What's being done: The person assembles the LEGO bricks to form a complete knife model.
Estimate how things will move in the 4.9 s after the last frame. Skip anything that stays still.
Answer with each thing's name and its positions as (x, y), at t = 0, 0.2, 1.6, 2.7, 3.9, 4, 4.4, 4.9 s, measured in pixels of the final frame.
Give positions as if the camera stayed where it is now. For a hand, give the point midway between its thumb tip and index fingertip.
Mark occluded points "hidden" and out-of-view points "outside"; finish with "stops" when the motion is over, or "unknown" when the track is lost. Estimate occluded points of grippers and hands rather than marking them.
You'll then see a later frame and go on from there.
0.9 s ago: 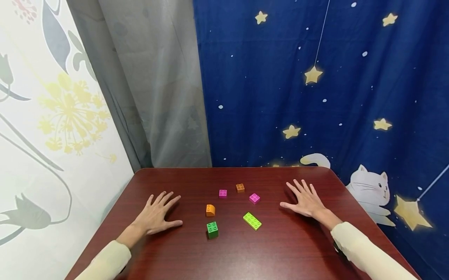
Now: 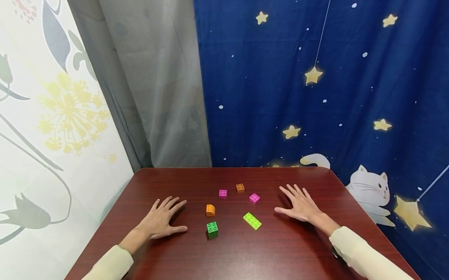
lime green LEGO plate: (253, 221) (253, 221) (253, 221) (253, 221) (253, 219) (253, 220) (249, 219) (239, 217)
left hand: (182, 215) (184, 215) (199, 225) (208, 228) stops
right hand: (274, 199) (273, 200) (257, 210) (246, 218) (247, 218) (247, 219) (243, 219) (233, 218)

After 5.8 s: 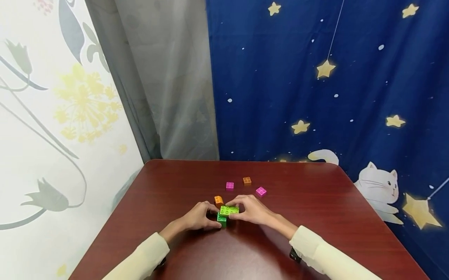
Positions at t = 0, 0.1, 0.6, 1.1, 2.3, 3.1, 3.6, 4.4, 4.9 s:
right hand: (223, 212) (222, 213) (219, 216) (216, 216) (214, 217) (215, 217) (216, 216) (234, 202) (248, 192)

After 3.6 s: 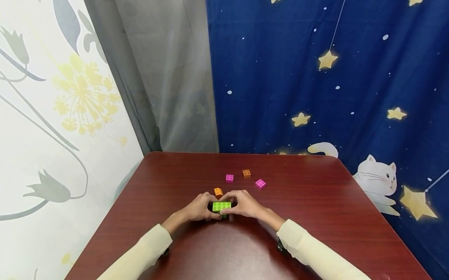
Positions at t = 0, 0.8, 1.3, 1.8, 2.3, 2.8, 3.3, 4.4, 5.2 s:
pink square LEGO brick: (260, 184) (260, 184) (260, 184) (260, 184) (260, 184) (261, 184) (260, 185) (249, 188) (239, 194)
right hand: (216, 208) (233, 194) (247, 184) (255, 182) (256, 183) (256, 184) (255, 186) (243, 189) (234, 195)

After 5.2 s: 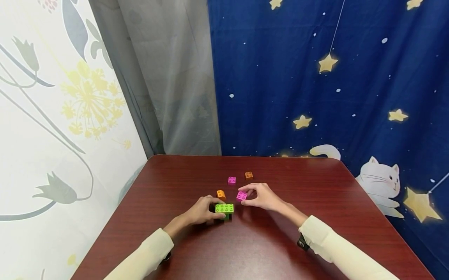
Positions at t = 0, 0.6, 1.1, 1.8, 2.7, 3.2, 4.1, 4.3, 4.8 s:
pink square LEGO brick: (241, 196) (232, 200) (227, 204) (225, 205) stops
right hand: (236, 197) (226, 202) (221, 205) (218, 207) (219, 208) (220, 209) (220, 205) (219, 206) (227, 198)

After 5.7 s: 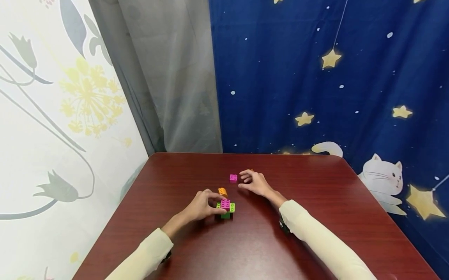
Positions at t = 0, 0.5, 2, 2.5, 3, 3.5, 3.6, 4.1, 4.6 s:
pink square LEGO brick: (233, 178) (233, 178) (242, 183) (239, 187) (236, 191) (232, 196) (231, 197) (226, 201) (225, 202)
right hand: (235, 180) (231, 177) (236, 184) (234, 188) (231, 192) (226, 198) (225, 199) (220, 203) (220, 204)

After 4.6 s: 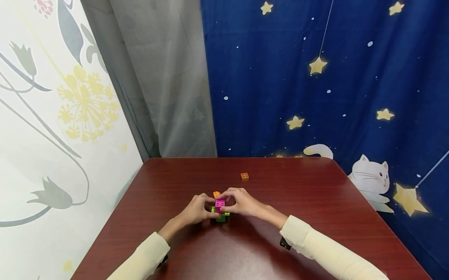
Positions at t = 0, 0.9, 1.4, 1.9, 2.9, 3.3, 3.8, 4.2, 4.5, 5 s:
right hand: (214, 206) (214, 207) (215, 205) (215, 203) (222, 201) (233, 190) (239, 183) (243, 177) stops

